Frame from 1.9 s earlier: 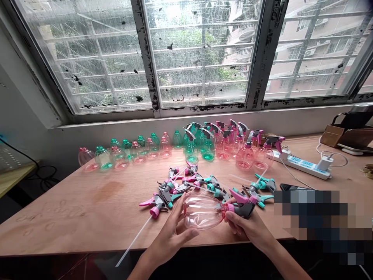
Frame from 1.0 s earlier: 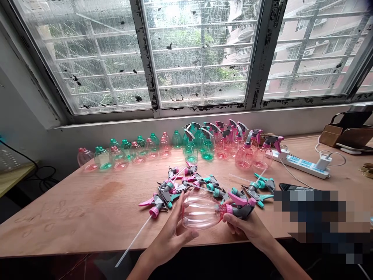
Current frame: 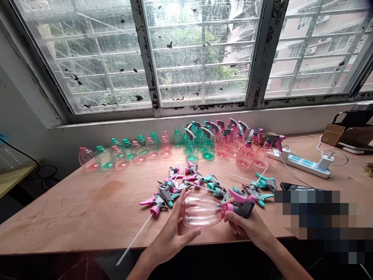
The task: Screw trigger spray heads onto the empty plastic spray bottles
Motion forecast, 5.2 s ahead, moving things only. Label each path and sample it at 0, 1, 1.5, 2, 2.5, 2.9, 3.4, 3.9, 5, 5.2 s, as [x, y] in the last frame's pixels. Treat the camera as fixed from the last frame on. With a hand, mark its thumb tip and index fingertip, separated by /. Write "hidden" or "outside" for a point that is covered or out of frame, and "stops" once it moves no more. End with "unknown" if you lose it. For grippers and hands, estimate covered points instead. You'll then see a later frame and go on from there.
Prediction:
pink spray bottle with trigger head: [205, 210] [206, 209] [206, 211] [206, 210] [206, 210] [206, 210] [206, 210] [207, 228] [206, 224] [202, 226]
left hand: [198, 229]/[186, 190] [197, 227]/[185, 189] [198, 228]/[185, 189] [197, 225]/[185, 189] [198, 228]/[184, 189] [195, 226]/[183, 189] [197, 226]/[186, 190] [193, 240]/[180, 206] [198, 264]/[181, 201] [186, 244]/[181, 198]
right hand: [226, 211]/[225, 212] [226, 211]/[224, 208] [225, 210]/[224, 208] [226, 210]/[224, 207] [226, 208]/[225, 207] [227, 209]/[225, 207] [227, 208]/[226, 210] [234, 227]/[229, 226] [232, 228]/[228, 228] [224, 242]/[225, 225]

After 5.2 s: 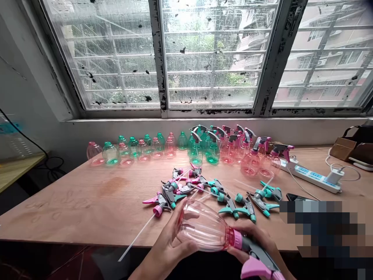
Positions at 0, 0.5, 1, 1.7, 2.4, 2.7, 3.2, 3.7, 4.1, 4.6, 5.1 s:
pink spray bottle with trigger head: [207, 229] [204, 227] [205, 226] [206, 229] [203, 226] [205, 220] [205, 217] [205, 218] [206, 218] [212, 226] [208, 238]
left hand: [192, 245]/[186, 199] [183, 224]/[185, 196] [188, 225]/[185, 197] [197, 246]/[191, 204] [189, 217]/[187, 197] [195, 240]/[185, 194] [193, 219]/[189, 199] [192, 213]/[193, 204] [194, 217]/[193, 203] [201, 262]/[188, 199] [199, 276]/[190, 211]
right hand: [228, 248]/[230, 230] [224, 257]/[224, 231] [226, 248]/[228, 233] [226, 239]/[229, 237] [229, 248]/[224, 231] [226, 233]/[223, 223] [227, 232]/[226, 218] [232, 242]/[228, 222] [227, 234]/[227, 220] [239, 231]/[234, 228] [236, 246]/[232, 237]

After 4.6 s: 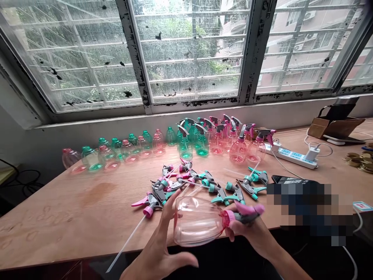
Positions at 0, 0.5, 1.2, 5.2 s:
pink spray bottle with trigger head: [202, 222] [198, 235] [226, 147] [220, 150]
left hand: [192, 260]/[175, 199] [190, 276]/[178, 211] [189, 235]/[187, 202] unknown
right hand: [228, 222]/[223, 219] [225, 237]/[222, 228] [218, 132]/[225, 135] [224, 204]/[222, 182]

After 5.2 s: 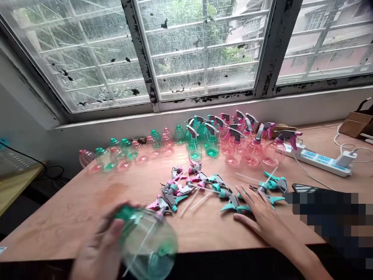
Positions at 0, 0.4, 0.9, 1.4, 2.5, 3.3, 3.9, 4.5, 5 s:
green plastic bottle: hidden [189, 234] [185, 239] [185, 245] [190, 223] [206, 218] [205, 221] [209, 220] [204, 219]
teal and grey trigger spray head: [247, 201] [252, 212] [262, 234] [281, 273] [238, 234] [260, 227] [252, 217] [254, 221] [248, 216]
right hand: [236, 211]/[235, 188] [242, 216]/[239, 194] unknown

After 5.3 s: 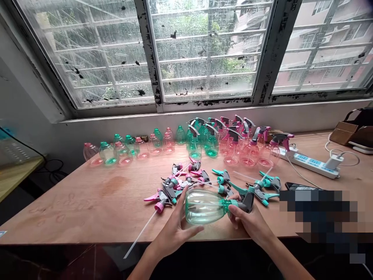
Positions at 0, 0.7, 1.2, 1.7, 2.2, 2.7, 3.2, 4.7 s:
right hand: [229, 204]/[230, 205] [229, 206]/[230, 204] [229, 208]/[231, 205] [225, 211]/[229, 206] stops

